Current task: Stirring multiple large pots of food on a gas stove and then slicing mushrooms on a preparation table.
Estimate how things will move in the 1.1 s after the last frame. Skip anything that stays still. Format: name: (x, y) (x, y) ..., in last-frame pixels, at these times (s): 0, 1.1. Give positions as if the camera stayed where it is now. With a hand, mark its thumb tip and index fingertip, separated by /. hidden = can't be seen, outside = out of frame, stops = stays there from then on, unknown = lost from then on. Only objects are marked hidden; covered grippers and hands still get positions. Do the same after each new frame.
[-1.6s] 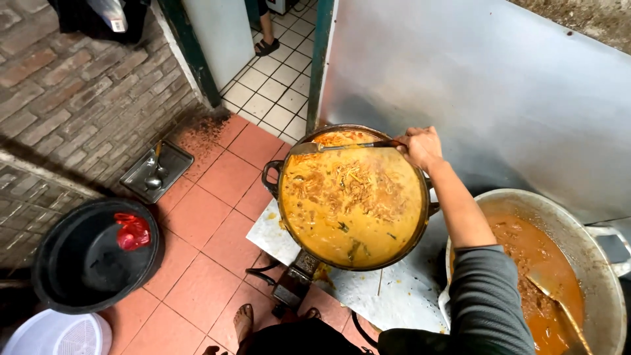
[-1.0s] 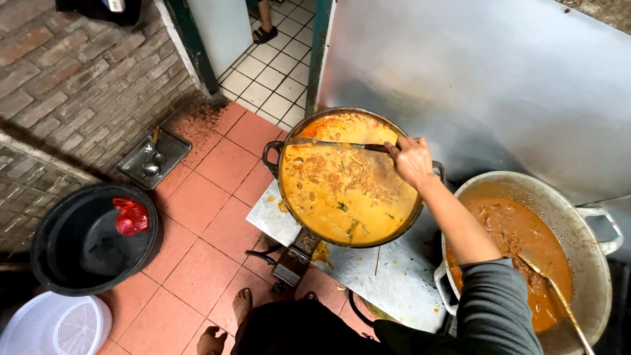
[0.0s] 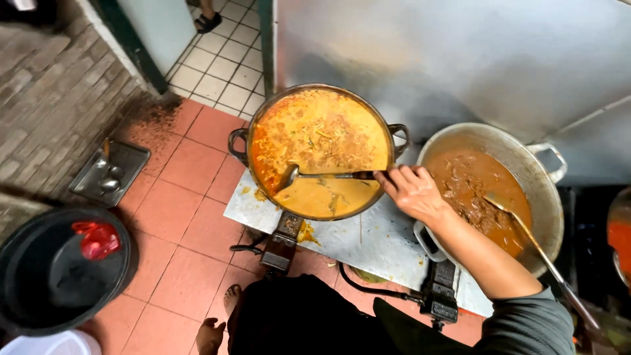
metal spatula with wooden handle: (337, 176) (366, 203)
right hand: (395, 187)/(379, 169) (372, 240)/(385, 223)

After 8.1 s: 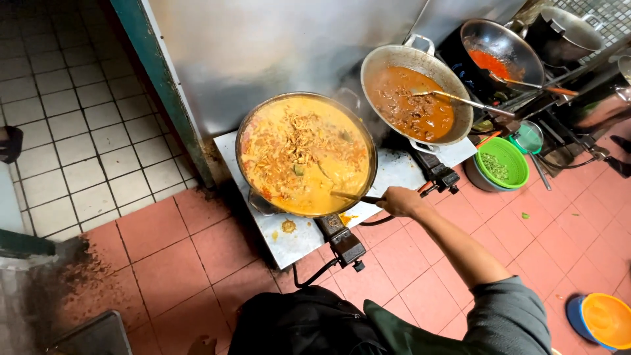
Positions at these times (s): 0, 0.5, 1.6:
metal spatula with wooden handle: (359, 198) (344, 187) (385, 180)
right hand: (378, 205)/(386, 205) (375, 210)/(376, 208) (412, 173)/(415, 174)

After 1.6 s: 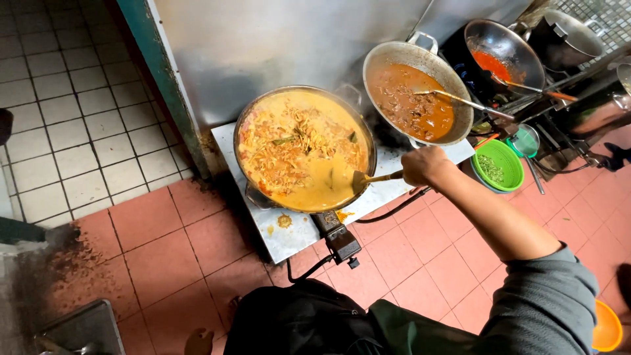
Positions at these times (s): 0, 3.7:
metal spatula with wooden handle: (385, 177) (288, 95)
right hand: (412, 171)/(415, 173) (324, 72)/(314, 70)

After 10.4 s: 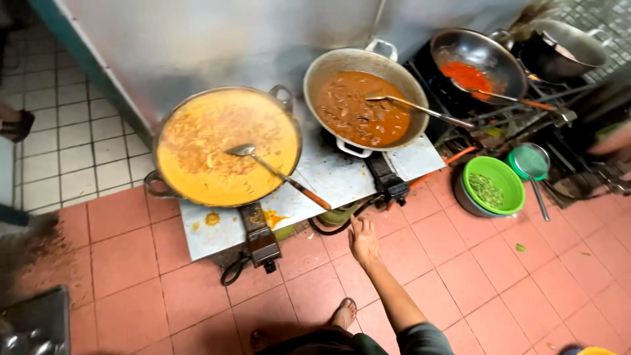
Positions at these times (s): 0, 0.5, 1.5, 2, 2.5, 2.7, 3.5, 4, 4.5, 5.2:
right hand: (350, 233)/(351, 216) (455, 317)/(454, 306) (511, 310)/(508, 310) outside outside outside outside outside outside outside

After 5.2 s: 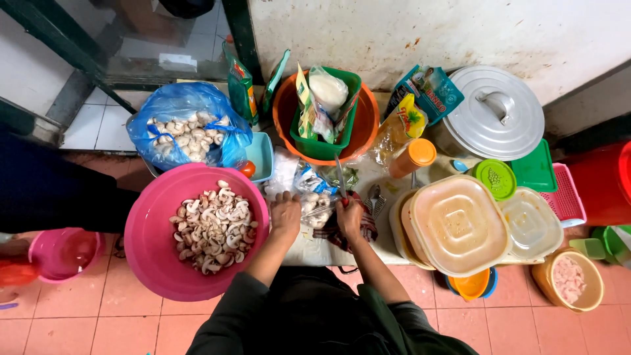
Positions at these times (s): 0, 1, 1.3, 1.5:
red-handled knife: (341, 183) (352, 172) (350, 173) (347, 176)
left hand: (295, 202)/(294, 200) (292, 200)/(293, 200) (300, 208)/(301, 207) (306, 213)/(303, 207)
right hand: (338, 199)/(341, 200) (346, 185)/(348, 188) (344, 186)/(348, 189) (341, 196)/(348, 193)

